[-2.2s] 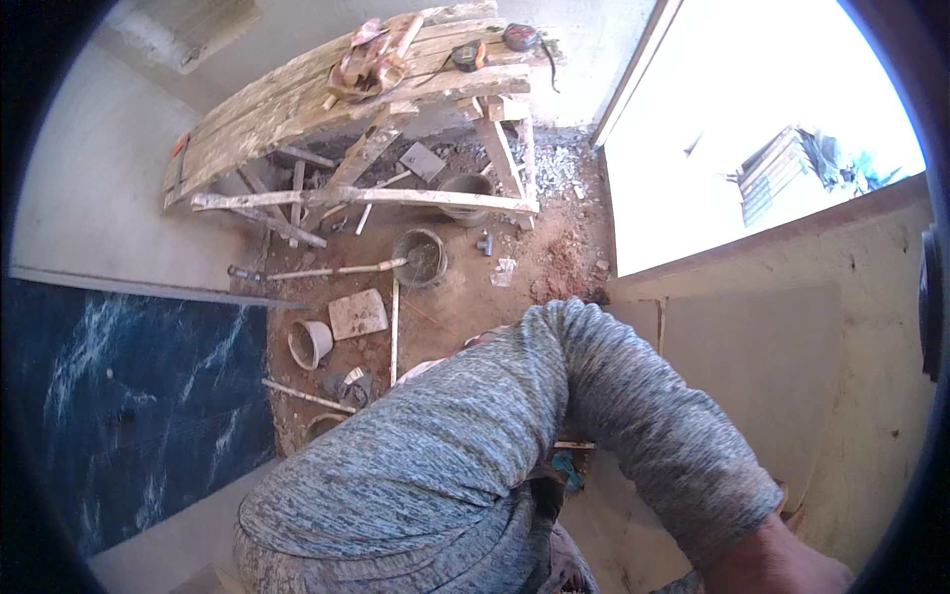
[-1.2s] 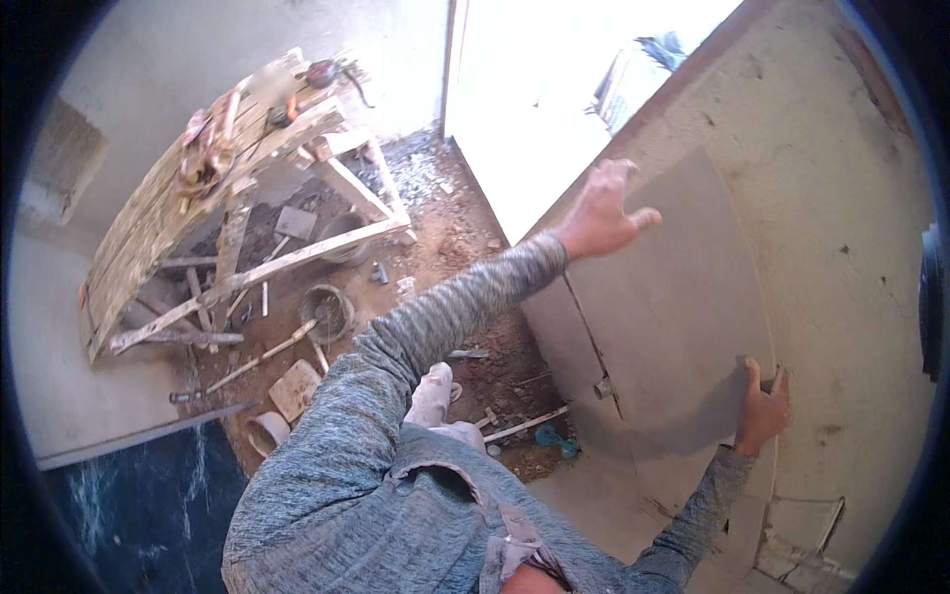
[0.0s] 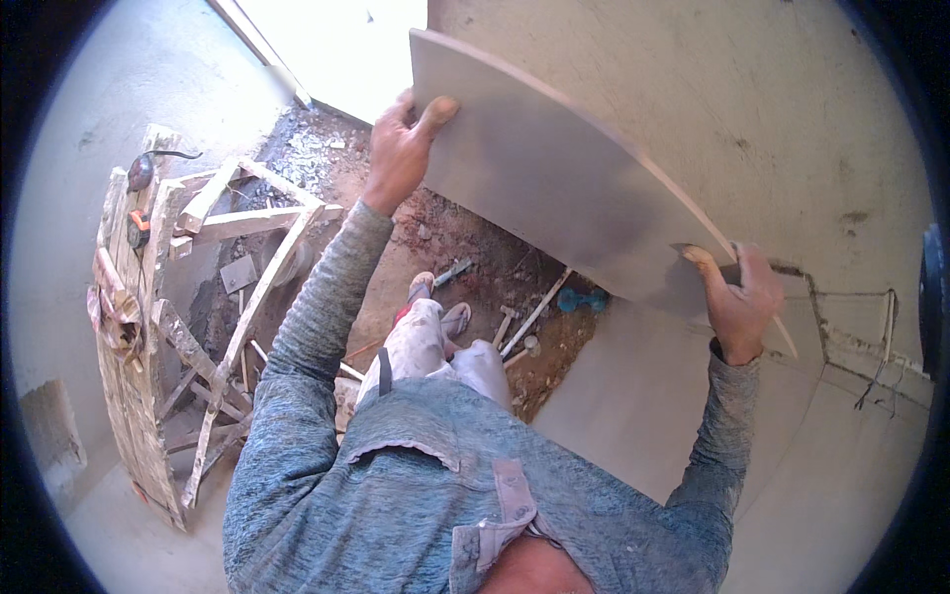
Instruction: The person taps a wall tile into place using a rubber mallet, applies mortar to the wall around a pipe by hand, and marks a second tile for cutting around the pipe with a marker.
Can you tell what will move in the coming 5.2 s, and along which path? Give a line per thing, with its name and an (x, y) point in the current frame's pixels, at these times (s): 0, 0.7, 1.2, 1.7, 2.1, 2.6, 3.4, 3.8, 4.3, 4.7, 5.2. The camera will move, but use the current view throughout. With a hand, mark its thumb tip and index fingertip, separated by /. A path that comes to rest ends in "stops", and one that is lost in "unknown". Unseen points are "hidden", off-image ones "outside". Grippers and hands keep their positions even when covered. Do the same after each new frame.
large grey wall tile: (572, 190) (509, 285) (496, 282) (497, 270) (510, 263) (513, 244) (517, 236) (515, 239) (515, 239) hidden hidden
left hand: (457, 100)/(450, 91) (430, 218)/(427, 213) (434, 221)/(429, 210) (437, 220)/(431, 211) (452, 207)/(443, 197) (467, 193)/(456, 181) (469, 196)/(449, 181) (375, 275)/(363, 271) (326, 210)/(321, 213) (317, 169)/(317, 176) (286, 92)/(281, 104)
right hand: (696, 256)/(731, 248) (558, 304)/(575, 303) (531, 292)/(545, 289) (533, 280)/(544, 277) (545, 265)/(553, 261) (557, 248)/(566, 234) (561, 255)/(575, 239) (503, 283)/(510, 273) (380, 159)/(391, 155) (378, 93)/(389, 94) (405, 127)/(408, 134)

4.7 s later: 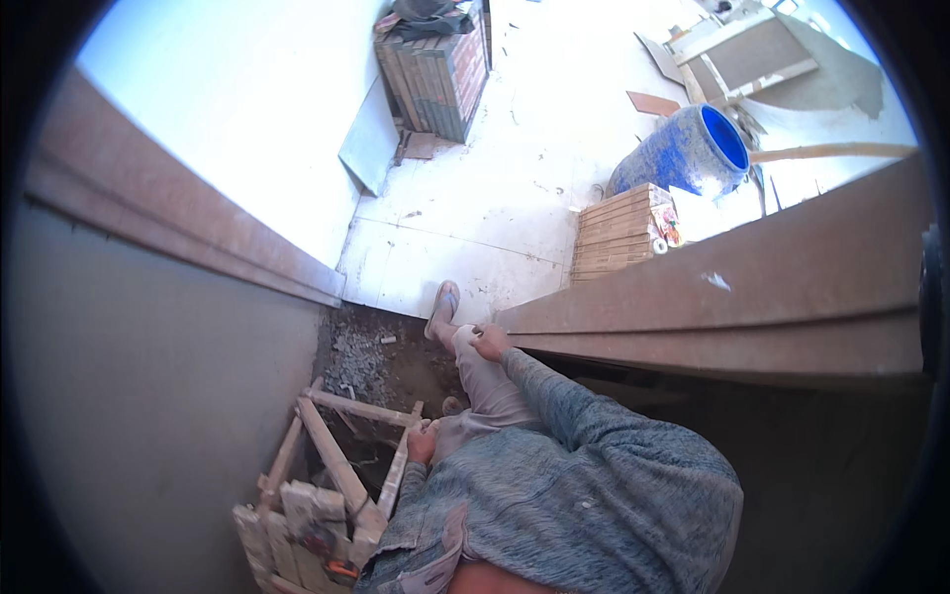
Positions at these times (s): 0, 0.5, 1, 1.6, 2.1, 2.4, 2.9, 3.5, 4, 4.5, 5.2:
black marker with white end: hidden hidden hidden (647, 141) (647, 141) (647, 141) (647, 141) (644, 146) (643, 104) (559, 126) (483, 216)
left hand: (435, 422)/(432, 422) (372, 363)/(368, 372) (361, 238)/(357, 246) (408, 148)/(401, 155) (490, 93)/(479, 98) (553, 76)/(539, 80) (601, 80)/(595, 74) (610, 78)/(607, 72) (591, 70)/(593, 76) (596, 89)/(602, 97) (582, 186)/(586, 202)
right hand: (471, 341)/(475, 333) (489, 347)/(490, 350) (491, 317)/(487, 318) (519, 248)/(522, 262) (581, 188)/(588, 201) (617, 147)/(619, 156) (647, 135)/(648, 139) (642, 148)/(643, 149) (639, 100)/(637, 106) (555, 117)/(551, 122) (488, 211)/(479, 216)

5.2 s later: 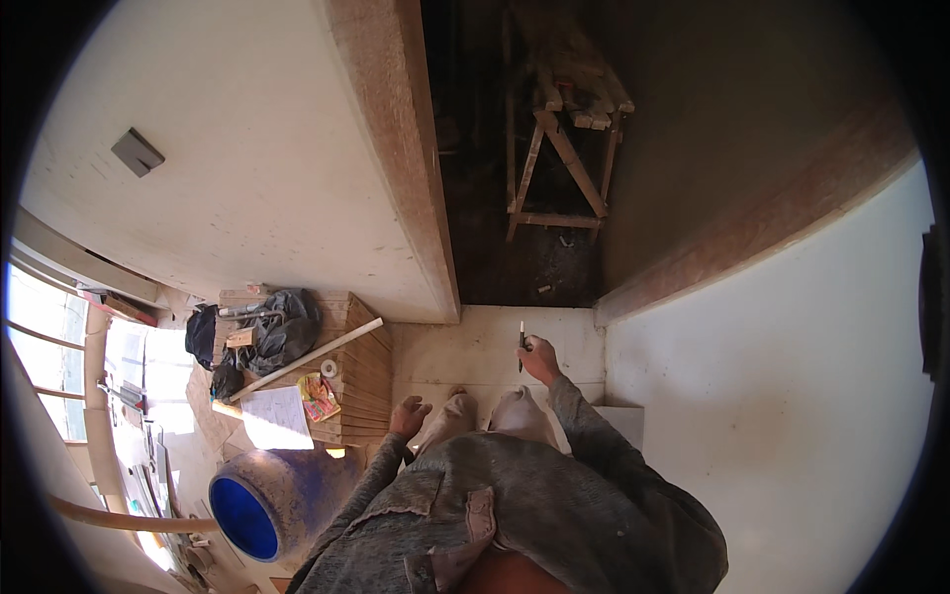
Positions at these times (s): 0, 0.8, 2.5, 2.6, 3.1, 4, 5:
large grey wall tile: hidden (358, 265) (358, 265) (358, 265) (358, 265) (330, 233) (320, 182)
black marker with white end: (522, 343) hidden (318, 133) (304, 153) (283, 240) (262, 221) (224, 171)
left hand: (429, 408)/(419, 398) (410, 316)/(416, 313) (434, 219)/(436, 222) (427, 215)/(431, 219) (411, 254)/(425, 265) (411, 220)/(416, 232) (410, 160)/(431, 184)
right hand: (520, 348)/(524, 347) (511, 183)/(513, 184) (319, 140)/(320, 142) (306, 158)/(306, 160) (284, 246)/(284, 249) (261, 225)/(266, 232) (223, 175)/(228, 181)

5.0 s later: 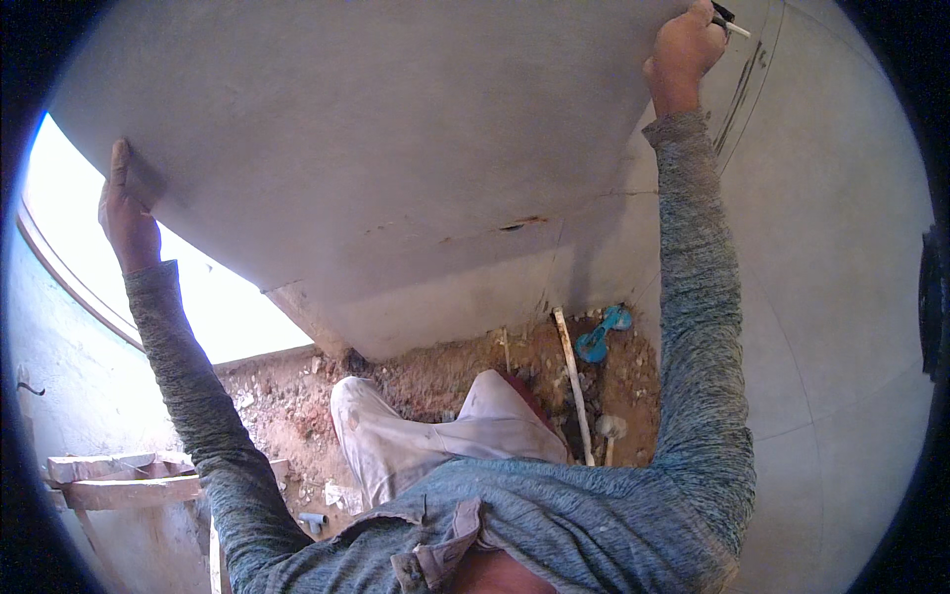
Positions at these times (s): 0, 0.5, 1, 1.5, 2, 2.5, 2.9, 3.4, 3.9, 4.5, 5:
large grey wall tile: (378, 97) (392, 86) (391, 84) (402, 80) (402, 71) (374, 56) (361, 32) (352, 34) (357, 53) (349, 75) (354, 76)
black marker with white end: (726, 24) hidden hidden hidden hidden hidden (630, 41) (631, 84) (618, 176) (566, 214) (563, 198)
left hand: (119, 149)/(129, 149) (134, 121)/(142, 123) (145, 111)/(156, 109) (154, 103)/(155, 95) (164, 87)/(168, 88) (172, 62)/(168, 82) (168, 71)/(172, 84) (162, 84)/(166, 89) (155, 87)/(155, 90) stops
right hand: outside/(679, 7) outside outside outside outside outside/(664, 8) (617, 34)/(622, 33) (621, 72)/(628, 73) (610, 168)/(612, 166) (565, 206)/(552, 220) (553, 182)/(545, 198)

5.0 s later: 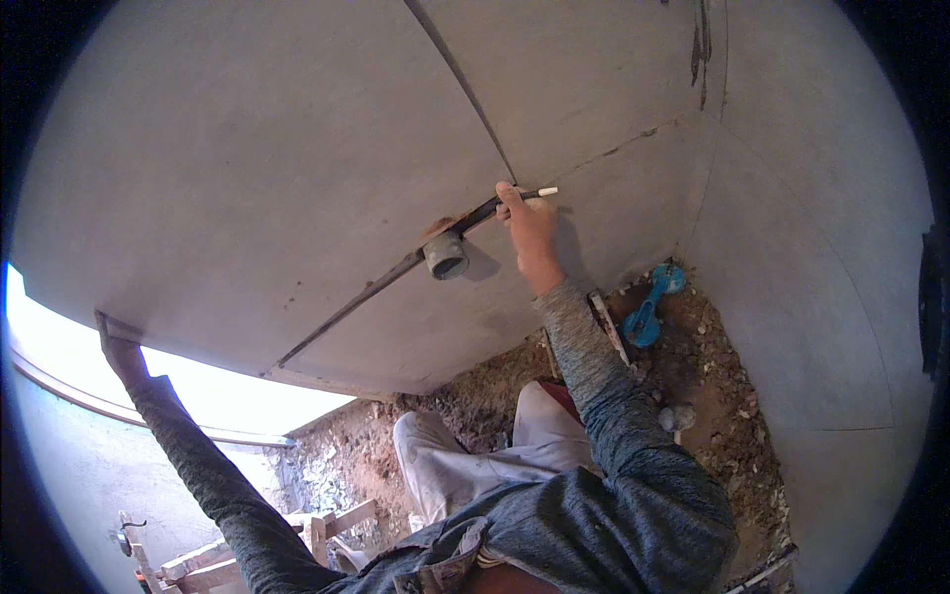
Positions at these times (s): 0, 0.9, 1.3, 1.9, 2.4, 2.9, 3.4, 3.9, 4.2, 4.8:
large grey wall tile: (260, 163) (318, 197) hidden hidden hidden hidden hidden hidden hidden hidden
black marker with white end: (522, 198) (491, 210) (487, 216) (489, 216) (491, 216) (492, 219) (463, 236) (456, 243) stops
right hand: (499, 185)/(500, 206) (474, 222)/(474, 212) (473, 224)/(472, 217) (473, 223)/(472, 217) (476, 223)/(473, 218) (475, 224)/(475, 217) (445, 245)/(440, 235) (442, 249)/(435, 241) stops

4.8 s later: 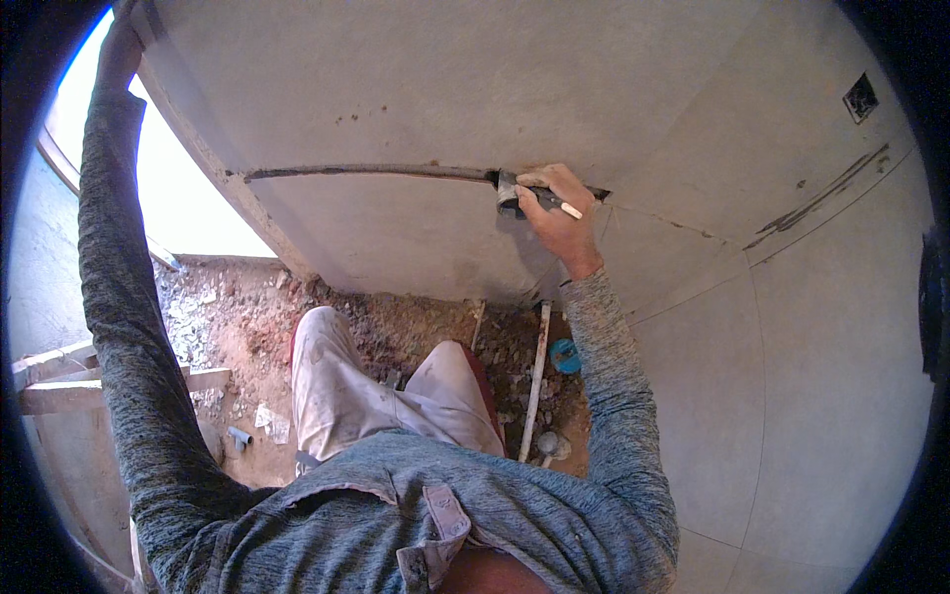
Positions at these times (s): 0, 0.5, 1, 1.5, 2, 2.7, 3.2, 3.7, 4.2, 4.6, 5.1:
large grey wall tile: hidden hidden hidden hidden (426, 53) (424, 51) (419, 43) (407, 34) (350, 81) (342, 60) (402, 24)
black marker with white end: (545, 198) (547, 198) (547, 199) (608, 197) (690, 172) (698, 115) (693, 110) (736, 131) (663, 151) (675, 100) (699, 119)
right hand: (526, 192)/(527, 180) (528, 191)/(528, 182) (528, 191)/(529, 181) (590, 186)/(595, 181) (687, 143)/(669, 138) (685, 96)/(679, 108) (671, 88)/(671, 107) (710, 99)/(700, 111) (640, 118)/(636, 134) (647, 72)/(642, 80) (678, 95)/(672, 106)

